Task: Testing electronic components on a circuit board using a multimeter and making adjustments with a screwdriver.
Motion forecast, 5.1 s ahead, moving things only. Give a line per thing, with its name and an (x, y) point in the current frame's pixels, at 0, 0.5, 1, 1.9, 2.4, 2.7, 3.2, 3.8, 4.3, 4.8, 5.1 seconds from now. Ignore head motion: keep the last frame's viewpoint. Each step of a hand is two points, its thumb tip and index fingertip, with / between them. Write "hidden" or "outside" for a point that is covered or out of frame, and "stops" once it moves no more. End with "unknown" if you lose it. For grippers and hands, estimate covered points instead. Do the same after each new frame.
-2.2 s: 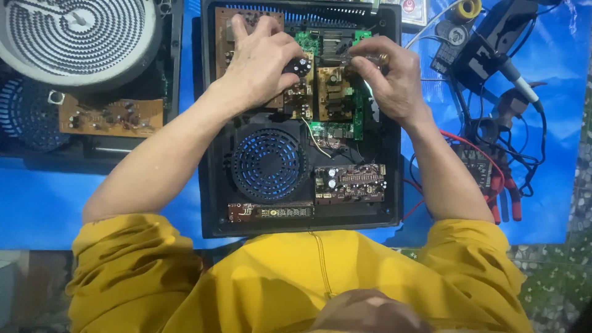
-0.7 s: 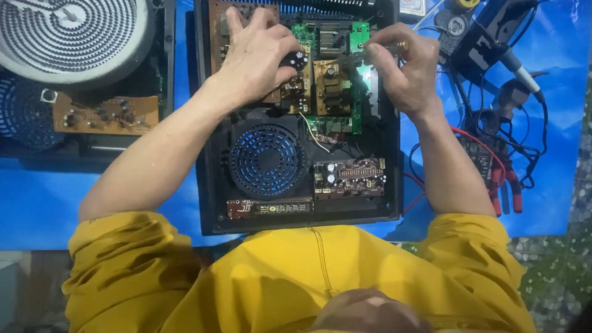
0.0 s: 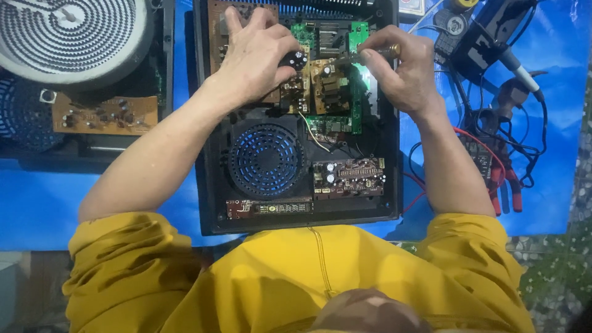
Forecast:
screwdriver with gold-capped handle: (370, 55) (390, 54) (379, 56) (392, 50) (384, 48) stops
left hand: (293, 73)/(297, 45) (328, 103)/(328, 68) (327, 98)/(328, 85) stops
right hand: (364, 51)/(360, 50) (387, 45)/(385, 50) (373, 47)/(373, 54) (392, 39)/(391, 45) (380, 41)/(386, 38) (373, 40)/(382, 37) (382, 45)/(377, 31) (374, 41)/(375, 36) (380, 50)/(374, 34) (381, 52)/(373, 34) (376, 47)/(374, 33)

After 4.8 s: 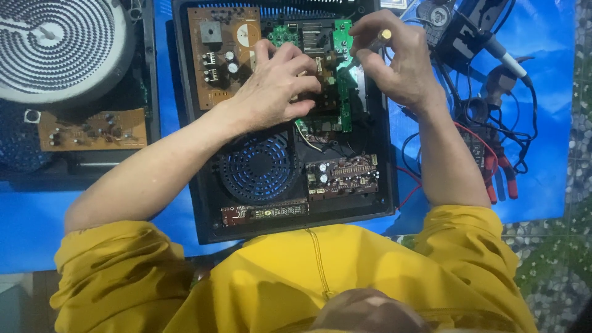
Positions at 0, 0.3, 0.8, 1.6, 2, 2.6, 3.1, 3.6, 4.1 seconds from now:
screwdriver with gold-capped handle: (366, 50) (364, 48) (363, 46) (363, 48) (364, 48) (362, 46) (363, 49) (390, 29) (380, 29)
right hand: (362, 50)/(353, 33) (357, 46)/(355, 31) (351, 42)/(356, 31) (357, 45)/(357, 25) (365, 49)/(358, 22) (361, 38)/(364, 17) (364, 39)/(361, 26) (398, 13)/(391, 9) (388, 10)/(390, 1)

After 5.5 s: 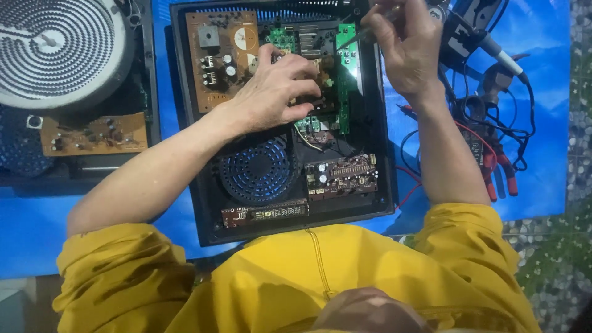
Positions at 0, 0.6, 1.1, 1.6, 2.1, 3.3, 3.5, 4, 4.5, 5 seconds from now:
screwdriver with gold-capped handle: (369, 31) (384, 23) (370, 32) (350, 34) (342, 46) (361, 23) (361, 23) (376, 16) stops
left hand: (312, 106)/(315, 95) (313, 111)/(315, 94) (286, 52)/(285, 49) (296, 69)/(297, 55) (301, 66)/(296, 48) stops
right hand: (372, 15)/(376, 5) (389, 5)/(393, 0) (387, 15)/outside (346, 35)/(353, 10) (339, 43)/(338, 37) (365, 19)/(363, 16) (364, 18)/(363, 17) (381, 8)/(378, 9) (380, 5)/(377, 12) (376, 6)/(377, 7)

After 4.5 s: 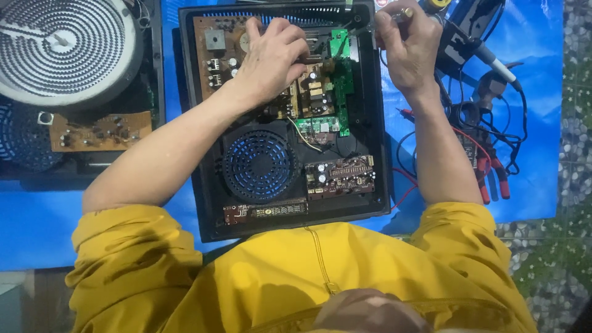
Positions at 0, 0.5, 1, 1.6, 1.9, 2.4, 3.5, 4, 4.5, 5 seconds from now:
screwdriver with gold-capped handle: (377, 24) (376, 24) (375, 24) (375, 25) (372, 27) (370, 27) (385, 27) (375, 29) (337, 47) (345, 47)
left hand: (303, 67)/(302, 54) (303, 68)/(302, 53) (304, 69)/(303, 53) (305, 68)/(303, 52) (304, 67)/(304, 53) (304, 68)/(303, 53) (305, 68)/(303, 54) (293, 31)/(293, 23) (274, 31)/(270, 32) (278, 40)/(274, 28)
right hand: (382, 14)/(379, 21) (378, 15)/(380, 16) (378, 14)/(381, 18) (376, 16)/(380, 20) (372, 20)/(376, 20) (373, 21)/(377, 19) (390, 16)/(391, 19) (377, 27)/(378, 20) (338, 51)/(337, 37) (342, 50)/(339, 35)

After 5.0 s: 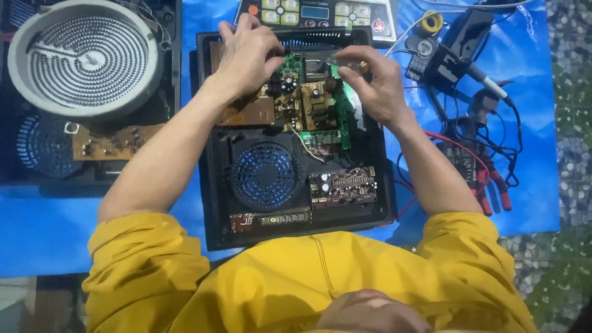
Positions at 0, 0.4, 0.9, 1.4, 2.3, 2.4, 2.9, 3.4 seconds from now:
screwdriver with gold-capped handle: (344, 64) (360, 56) (331, 36) (332, 47) (334, 51) (335, 55) (357, 57) (374, 60)
right hand: (341, 67)/(338, 54) (365, 52)/(361, 43) (333, 29)/(332, 30) (334, 44)/(332, 43) (337, 50)/(336, 47) (340, 57)/(339, 51) (360, 57)/(359, 51) (389, 44)/(384, 52)

